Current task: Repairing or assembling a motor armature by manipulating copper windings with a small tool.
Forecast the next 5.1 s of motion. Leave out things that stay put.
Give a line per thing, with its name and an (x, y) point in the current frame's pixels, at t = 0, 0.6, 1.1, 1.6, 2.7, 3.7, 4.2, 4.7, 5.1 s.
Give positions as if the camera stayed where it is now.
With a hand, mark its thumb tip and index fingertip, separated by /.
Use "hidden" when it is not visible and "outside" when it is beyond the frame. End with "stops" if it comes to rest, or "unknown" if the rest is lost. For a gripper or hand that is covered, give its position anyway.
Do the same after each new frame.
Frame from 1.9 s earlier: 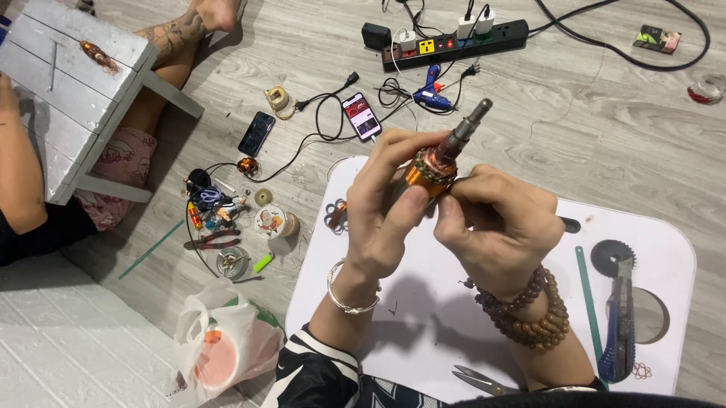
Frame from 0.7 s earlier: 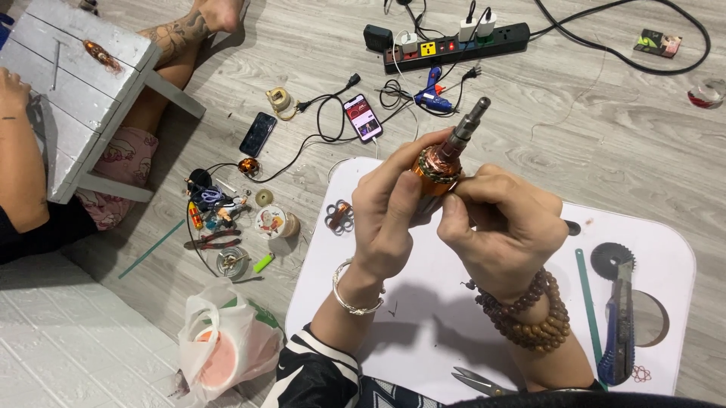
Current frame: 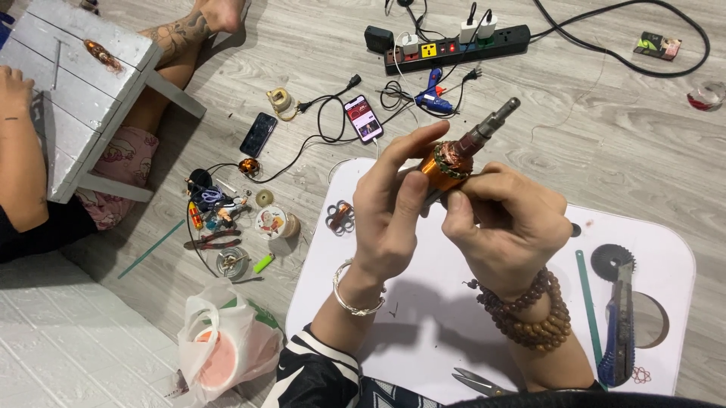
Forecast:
copper-wound motor armature: (453, 160) (445, 161) (447, 161) (448, 162) (442, 169) (439, 171) (435, 171) (440, 171) (429, 177)
left hand: (418, 172)/(438, 125) (423, 187)/(444, 133) (420, 178)/(445, 136) (409, 167)/(453, 135) (402, 168)/(451, 138) (407, 179)/(449, 143) (428, 186)/(441, 143) (418, 182)/(441, 137) (412, 197)/(437, 147)
right hand: (450, 182)/(454, 199) (447, 186)/(450, 202) (455, 183)/(454, 192) (449, 186)/(450, 197) (442, 193)/(453, 205) (438, 197)/(448, 212) (441, 194)/(447, 209) (443, 195)/(450, 208) (437, 197)/(445, 209)

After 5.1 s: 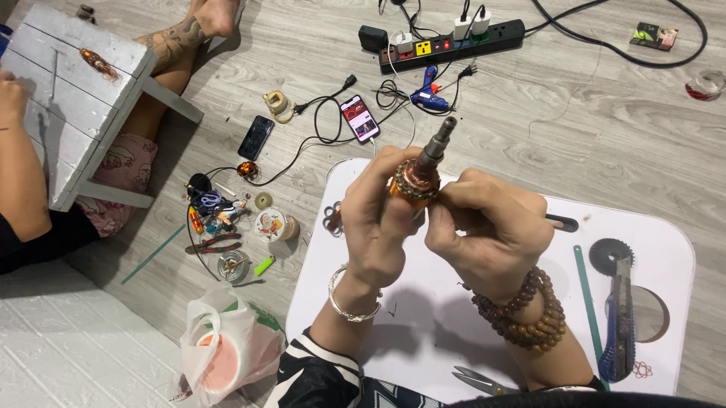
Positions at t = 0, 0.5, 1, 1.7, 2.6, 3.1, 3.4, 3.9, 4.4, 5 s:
copper-wound motor armature: (419, 179) (436, 169) (427, 180) (426, 181) (425, 180) (431, 180) (425, 190) (427, 182) (423, 192) (423, 195)
left hand: (401, 200)/(427, 149) (428, 190)/(426, 138) (394, 189)/(426, 152) (414, 203)/(434, 159) (423, 213)/(438, 159) (409, 203)/(426, 145) (388, 201)/(432, 156) (420, 209)/(436, 153) (415, 231)/(440, 159) (387, 209)/(430, 160)
right hand: (428, 199)/(436, 211) (433, 196)/(443, 211) (425, 203)/(439, 214) (422, 205)/(434, 214) (427, 206)/(437, 213) (427, 207)/(437, 214) (428, 204)/(444, 212) (438, 200)/(447, 213) (423, 205)/(437, 219) (424, 228)/(436, 211)

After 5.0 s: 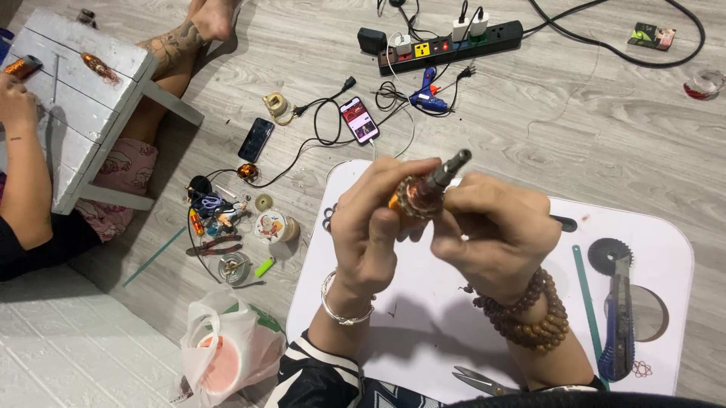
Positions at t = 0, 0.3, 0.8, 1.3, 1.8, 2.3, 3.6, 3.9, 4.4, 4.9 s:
copper-wound motor armature: (421, 195) (420, 189) (420, 181) (416, 186) (416, 181) (409, 172) (415, 180) stops
left hand: (385, 209)/(428, 160) (395, 220)/(435, 161) (399, 212)/(426, 147) (410, 211)/(427, 150) (402, 205)/(427, 153) (406, 202)/(408, 146) (397, 215)/(426, 151) (398, 216)/(421, 159) (413, 225)/(420, 161) (413, 229)/(421, 157)
right hand: (423, 228)/(435, 211) (426, 207)/(439, 217) (427, 203)/(438, 211) (428, 198)/(438, 212) (434, 195)/(440, 205) (421, 210)/(430, 199) (432, 214)/(430, 201) stops

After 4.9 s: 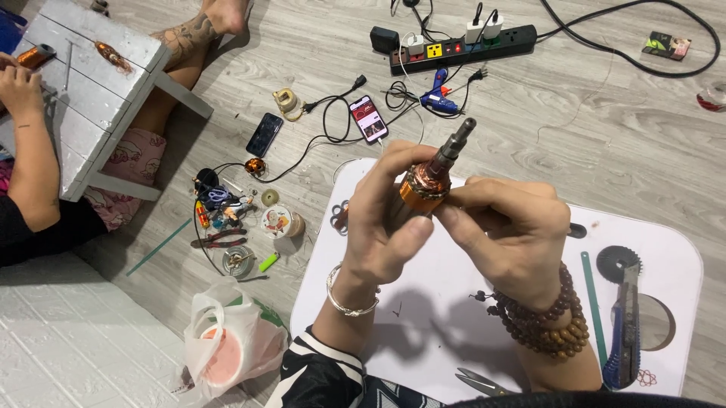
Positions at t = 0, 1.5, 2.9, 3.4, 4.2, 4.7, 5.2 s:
copper-wound motor armature: (429, 180) (443, 170) (441, 176) (434, 183) (442, 176) (439, 180) (437, 172)
left hand: (428, 228)/(438, 155) (423, 199)/(443, 139) (419, 206)/(449, 140) (420, 220)/(446, 161) (448, 210)/(452, 142) (429, 213)/(452, 156) (414, 182)/(443, 146)
right hand: (442, 215)/(442, 204) (452, 206)/(447, 197) (451, 201)/(451, 191) (446, 208)/(447, 197) (456, 199)/(456, 191) (454, 199)/(455, 191) (450, 199)/(449, 189)

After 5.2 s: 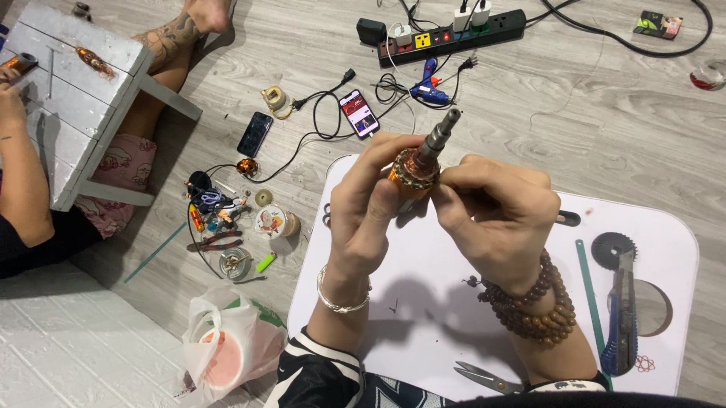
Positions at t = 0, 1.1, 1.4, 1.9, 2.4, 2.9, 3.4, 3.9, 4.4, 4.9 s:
copper-wound motor armature: (417, 169) (415, 168) (415, 169) (410, 171) (408, 178) (405, 180) (411, 173) (419, 167) (413, 174) (412, 173)
left hand: (393, 181)/(423, 141) (403, 207)/(417, 142) (408, 213)/(415, 145) (406, 207)/(412, 143) (399, 215)/(414, 150) (411, 219)/(414, 152) (392, 194)/(418, 142) (412, 208)/(420, 140) stops
right hand: (434, 195)/(432, 185) (427, 207)/(431, 206) (430, 206)/(430, 202) (429, 205)/(427, 203) (422, 211)/(424, 213) (421, 216)/(423, 214) (426, 206)/(423, 202) (429, 206)/(431, 205) (421, 214)/(424, 214) (423, 211)/(426, 211)

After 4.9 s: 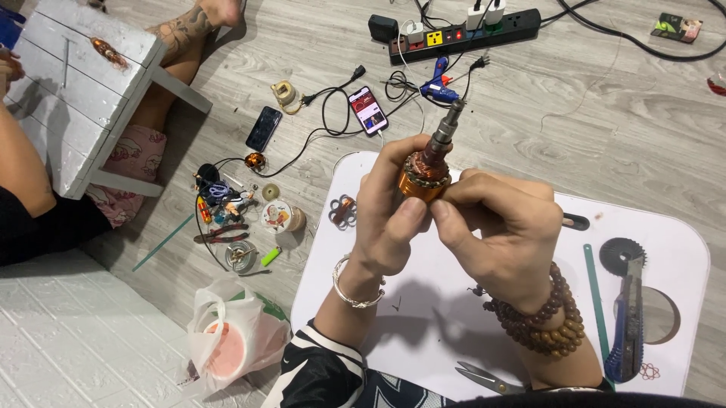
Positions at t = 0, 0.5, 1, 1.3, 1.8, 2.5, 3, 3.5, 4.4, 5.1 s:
left hand: (421, 206)/(437, 142) (422, 206)/(438, 143) (417, 203)/(433, 143) (420, 195)/(438, 136) (421, 203)/(437, 133) (418, 204)/(439, 138) (439, 205)/(436, 139) (429, 217)/(439, 139) (412, 211)/(443, 134) (415, 211)/(429, 143)
right hand: (436, 209)/(439, 209) (440, 210)/(442, 209) (440, 205)/(442, 204) (447, 203)/(443, 199) (449, 203)/(449, 200) (450, 204)/(449, 200) (448, 206)/(448, 203) (451, 205)/(450, 203) (444, 205)/(446, 205) (446, 203)/(446, 202)

